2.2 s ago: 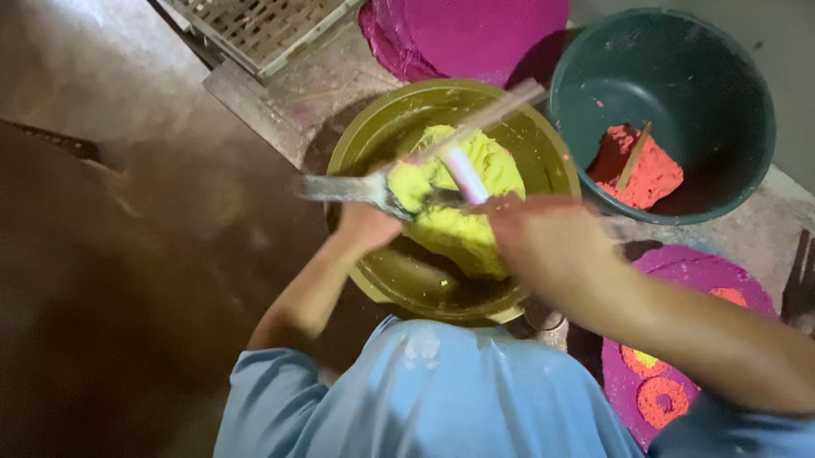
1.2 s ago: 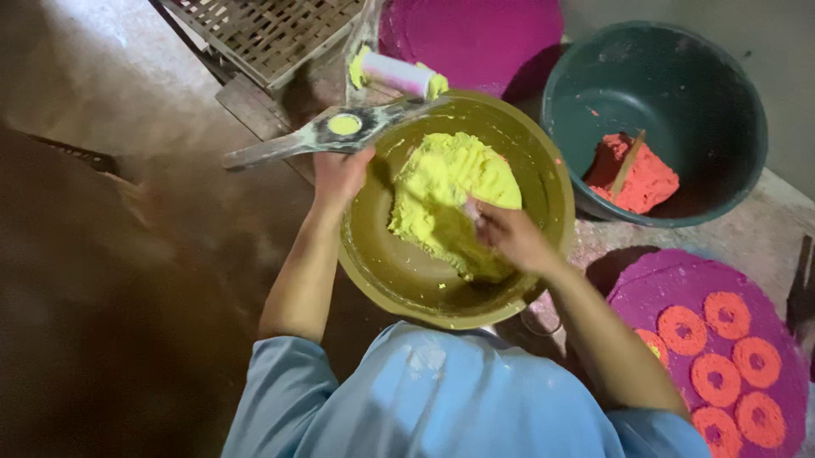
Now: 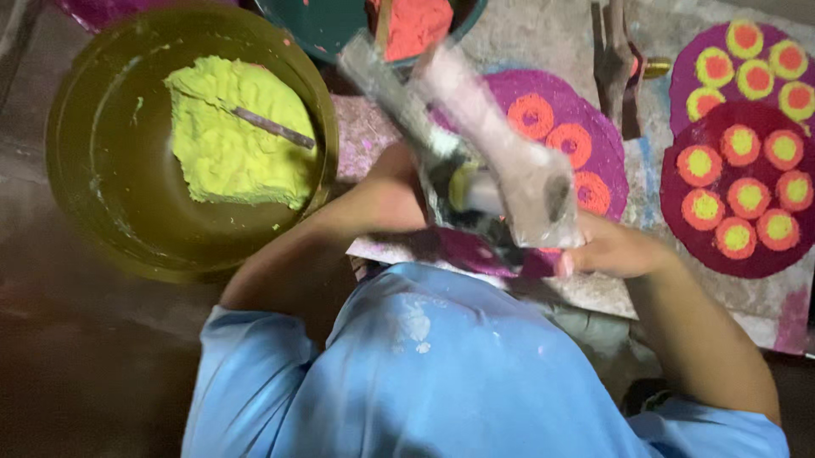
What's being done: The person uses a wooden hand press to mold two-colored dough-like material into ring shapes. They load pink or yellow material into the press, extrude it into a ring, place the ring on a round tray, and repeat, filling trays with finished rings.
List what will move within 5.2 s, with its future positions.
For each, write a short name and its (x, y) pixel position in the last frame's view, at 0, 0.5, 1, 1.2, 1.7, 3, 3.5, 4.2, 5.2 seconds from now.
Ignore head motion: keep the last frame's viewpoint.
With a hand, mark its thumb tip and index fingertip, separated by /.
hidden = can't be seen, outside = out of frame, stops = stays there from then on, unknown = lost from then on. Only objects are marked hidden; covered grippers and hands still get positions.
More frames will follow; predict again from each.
wooden press half with brass barrel: (452, 188) (625, 160) (490, 203) (479, 225) (499, 193) (511, 229) (538, 204) (533, 184) (572, 223)
wooden press half with white plunger: (528, 188) (694, 215) (560, 197) (538, 206) (548, 169) (551, 224) (590, 202) (573, 180) (614, 225)
round purple mat with orange rings: (528, 172) (515, 178) (509, 171) stops
left hand: (456, 211)/(476, 157) (445, 215)/(426, 175) (439, 129)/(456, 89) (409, 122)/(473, 79) (425, 111)/(447, 85) (465, 128)/(486, 136) (492, 105)/(519, 103) (498, 80)/(515, 93) (551, 115)/(569, 127)
right hand: (547, 264)/(513, 201) (606, 270)/(617, 205) (582, 252)/(517, 247) (574, 241)/(518, 267) (583, 203)/(550, 228) (579, 260)/(558, 295) (608, 237)/(570, 254) (594, 215)/(581, 240) (636, 256)/(602, 277)

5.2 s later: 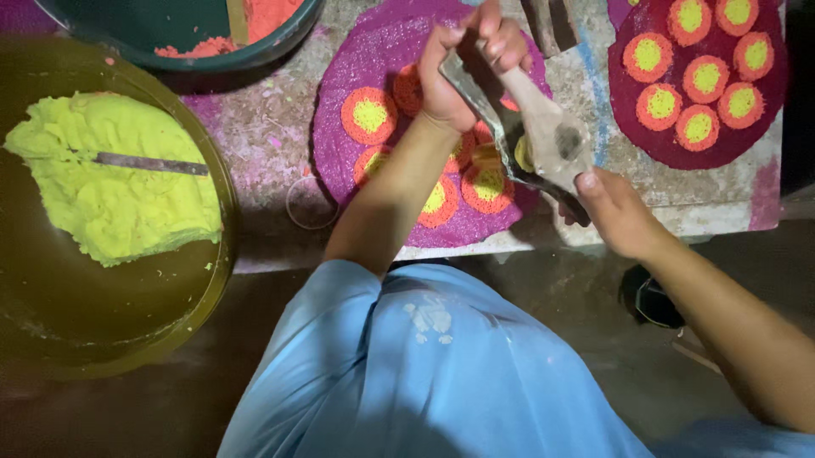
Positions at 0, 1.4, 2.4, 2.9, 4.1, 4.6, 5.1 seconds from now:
wooden press half with brass barrel: (516, 153) (492, 47) (425, 63) outside outside stops
wooden press half with white plunger: (560, 142) (533, 30) (457, 34) outside outside stops
round purple mat with orange rings: (433, 125) (433, 125) (433, 125) (433, 125) (432, 125) (437, 112) (677, 145)
left hand: (457, 31)/(482, 39) outside outside outside (333, 164)/(328, 134) (337, 136)/(336, 96) (606, 93)/(645, 55)
right hand: (592, 170)/(564, 198) (560, 59)/(558, 85) (497, 58)/(500, 80) outside/(481, 11) (524, 88)/(539, 73) (546, 54)/(552, 54) (804, 151)/(809, 154)

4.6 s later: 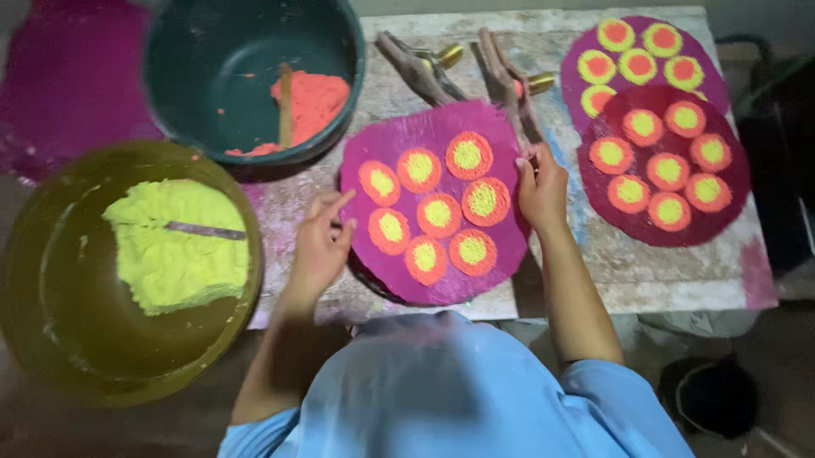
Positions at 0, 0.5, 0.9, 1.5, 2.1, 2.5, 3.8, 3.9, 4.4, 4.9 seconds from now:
wooden press half with brass barrel: (433, 66) (433, 66) (433, 66) (433, 66) (443, 49) (530, 90) (150, 368) (60, 363) (97, 309) (61, 326)
wooden press half with white plunger: (415, 74) (415, 74) (415, 74) (415, 74) (437, 35) (558, 75) (215, 353) (216, 333) (97, 211) (51, 224)
flat metal knife: (197, 229) (197, 229) (197, 229) (197, 229) (197, 229) (197, 229) (197, 229) (197, 229) (203, 197) (230, 153)
round purple mat with orange rings: (436, 204) (641, 229) (665, 235) (665, 212) stops
thin white ring mold: (324, 270) (324, 270) (324, 270) (324, 270) (324, 270) (344, 239) stops
left hand: (353, 220)/(354, 191) (577, 189)/(602, 160) (590, 183)/(611, 162) (377, 256)/(352, 239) (342, 275)/(323, 264) (352, 271)/(348, 267) (191, 364)/(198, 333) (143, 362)/(150, 328) (164, 306)/(167, 296) (121, 328)/(125, 305)
right hand: (523, 160)/(528, 160) (771, 236)/(777, 239) (792, 254)/(810, 243) (484, 114)/(492, 90) (451, 73)/(462, 56) (541, 136)/(530, 139) (258, 315)/(270, 309) (258, 281)/(249, 265) (206, 197)/(197, 173) (246, 160)/(235, 155)

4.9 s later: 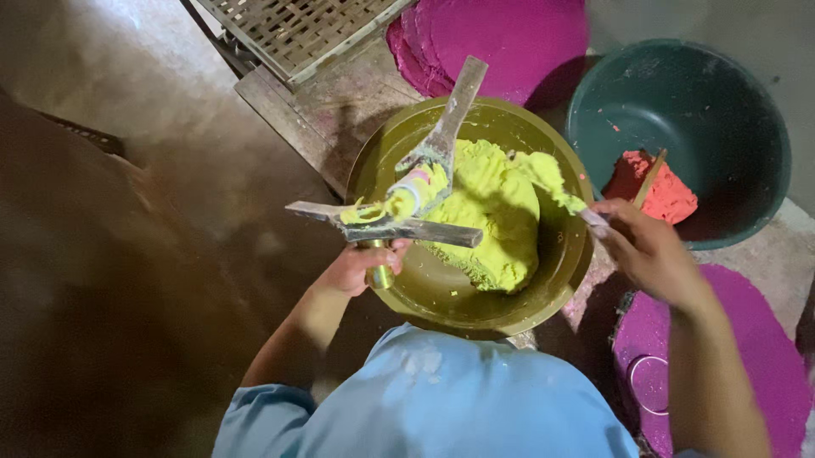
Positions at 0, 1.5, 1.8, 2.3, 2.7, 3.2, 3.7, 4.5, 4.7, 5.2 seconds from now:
wooden press half with brass barrel: (376, 226) (416, 218) (434, 225) (401, 176) (433, 209) (341, 169) (516, 298) (724, 415) outside (674, 428)
wooden press half with white plunger: (433, 153) (463, 151) (480, 179) (398, 100) (462, 158) (371, 97) (728, 324) outside outside (723, 437)
flat metal knife: (586, 214) (528, 216) (469, 234) (451, 223) (462, 211) (481, 180) (463, 205) stops
left hand: (392, 256)/(402, 238) (433, 229)/(431, 168) (452, 228)/(457, 175) (413, 179)/(390, 135) (428, 207)/(429, 160) (375, 200)/(375, 178) (524, 312)/(533, 295) (721, 441)/(754, 406) (675, 354)/(783, 337) (620, 305)/(646, 309)
right hand: (593, 230)/(585, 216) (557, 229)/(533, 210) (488, 242)/(479, 220) (468, 244)/(458, 214) (485, 239)/(481, 228) (516, 201)/(512, 173) (739, 346)/(696, 272) outside/(738, 452) outside outside

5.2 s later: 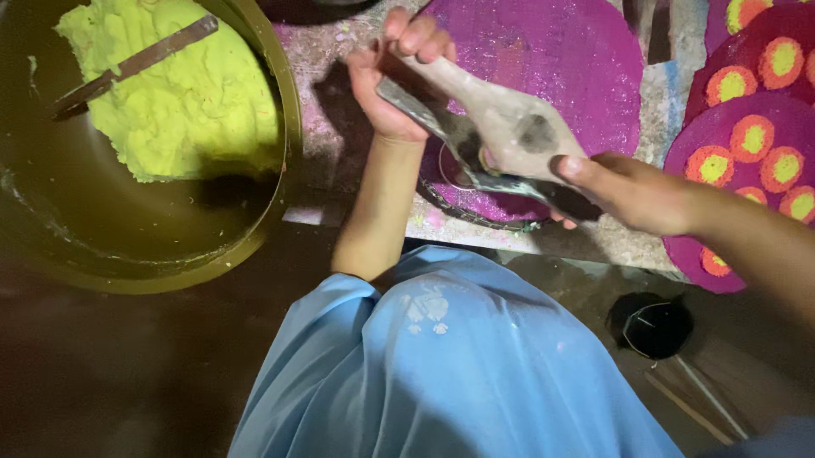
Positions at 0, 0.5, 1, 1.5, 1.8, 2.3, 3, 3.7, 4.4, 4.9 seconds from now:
wooden press half with brass barrel: (481, 158) (493, 146) (464, 162) (623, 166) (635, 168) (644, 166) (595, 158) (465, 135) (451, 129) (499, 88)
wooden press half with white plunger: (525, 132) (533, 130) (500, 143) (702, 173) (710, 189) (716, 188) (655, 170) (499, 114) (484, 109) (542, 79)
round purple mat on dark base: (528, 108) (528, 108) (528, 108) (528, 108) (528, 108) (521, 92) stops
thin white ring mold: (465, 165) (465, 165) (465, 165) (467, 160) (467, 158) (466, 74) (464, 138) stops
left hand: (362, 58)/(392, 40) (396, 39)/(421, 36) (372, 52)/(401, 50) (459, 197)/(473, 108) (458, 193)/(473, 112) (433, 85)/(418, 8) (451, 159)/(451, 121) (356, 10)/(393, 37) outside/(382, 33) (410, 8)/outside
right hand: (562, 160)/(557, 212) (558, 159)/(568, 190) (538, 171)/(552, 216) (713, 241)/(611, 214) (708, 253)/(600, 225) (708, 250)/(602, 218) (659, 223)/(583, 201) (533, 137)/(546, 185) (511, 133)/(526, 158) (573, 113)/(575, 113)

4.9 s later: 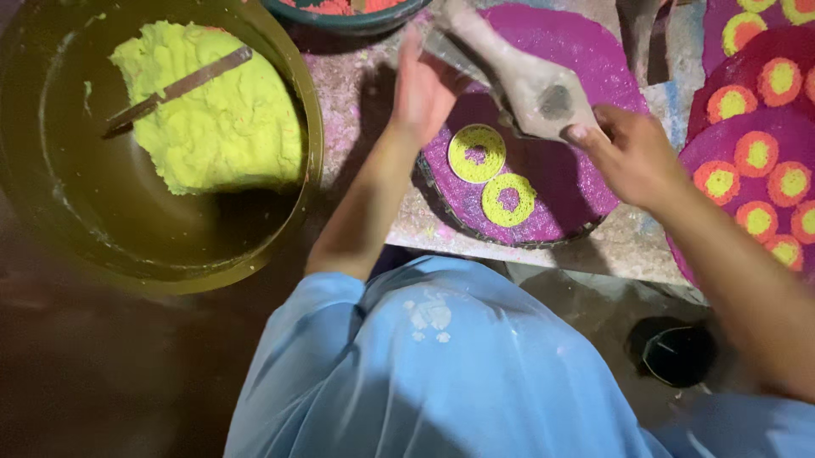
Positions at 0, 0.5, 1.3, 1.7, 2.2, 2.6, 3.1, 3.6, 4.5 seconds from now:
wooden press half with brass barrel: (507, 108) (617, 136) (359, 295) (99, 237) (166, 160) (86, 195) (87, 198) (94, 201) (88, 158)
wooden press half with white plunger: (548, 99) (663, 138) (409, 331) (359, 287) (180, 54) outside outside outside (24, 34)
flat metal knife: (180, 89) (180, 89) (180, 89) (180, 89) (180, 89) (200, 49) (156, 43) (178, 54) (225, 76)
thin white ring mold: (476, 153) (475, 154) (468, 49) stops
left hand: (424, 39)/(462, 31) (471, 187)/(477, 107) (367, 281)/(389, 256) (106, 289)/(140, 254) (206, 181)/(218, 177) (115, 171)/(50, 156) (118, 176)/(73, 158) (126, 172)/(62, 158) (106, 135)/outside
right hand: (578, 130)/(581, 131) (670, 195)/(607, 183) (463, 304)/(465, 226) (380, 252)/(379, 214) (132, 28)/outside (228, 40)/(206, 19) (180, 35)/(164, 25) (164, 86)/(176, 82) (250, 67)/(251, 73)

